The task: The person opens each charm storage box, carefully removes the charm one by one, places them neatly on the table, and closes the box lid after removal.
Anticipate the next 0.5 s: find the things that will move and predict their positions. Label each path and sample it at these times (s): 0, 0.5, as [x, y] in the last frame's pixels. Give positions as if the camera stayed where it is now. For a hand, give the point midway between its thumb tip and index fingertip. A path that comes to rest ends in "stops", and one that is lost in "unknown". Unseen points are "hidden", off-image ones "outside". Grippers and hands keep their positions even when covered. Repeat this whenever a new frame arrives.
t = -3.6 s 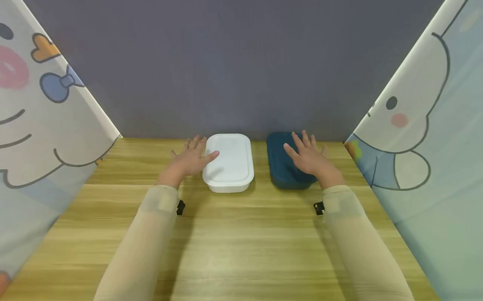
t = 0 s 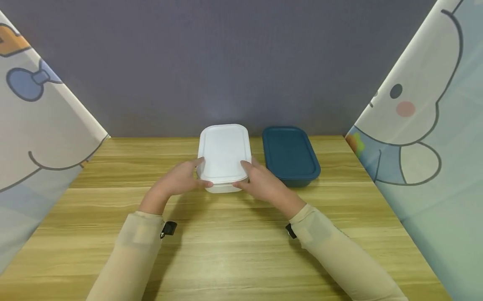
right hand: [235, 173] [238, 162]

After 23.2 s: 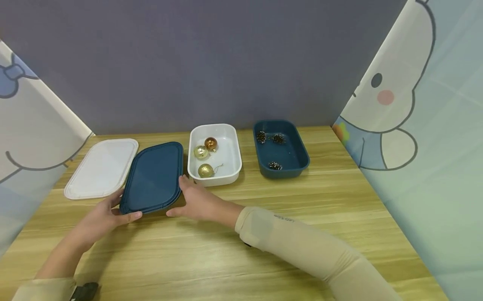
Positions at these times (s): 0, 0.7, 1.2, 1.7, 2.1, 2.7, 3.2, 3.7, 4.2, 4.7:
dark teal plastic box lid: [153, 177] [159, 180] [158, 174] [158, 168] stops
left hand: [125, 201] [130, 205] [135, 202] [142, 194] [144, 193] [145, 192] [146, 191] [147, 187] [167, 168] [186, 163]
right hand: [169, 195] [172, 207] [172, 206] stops

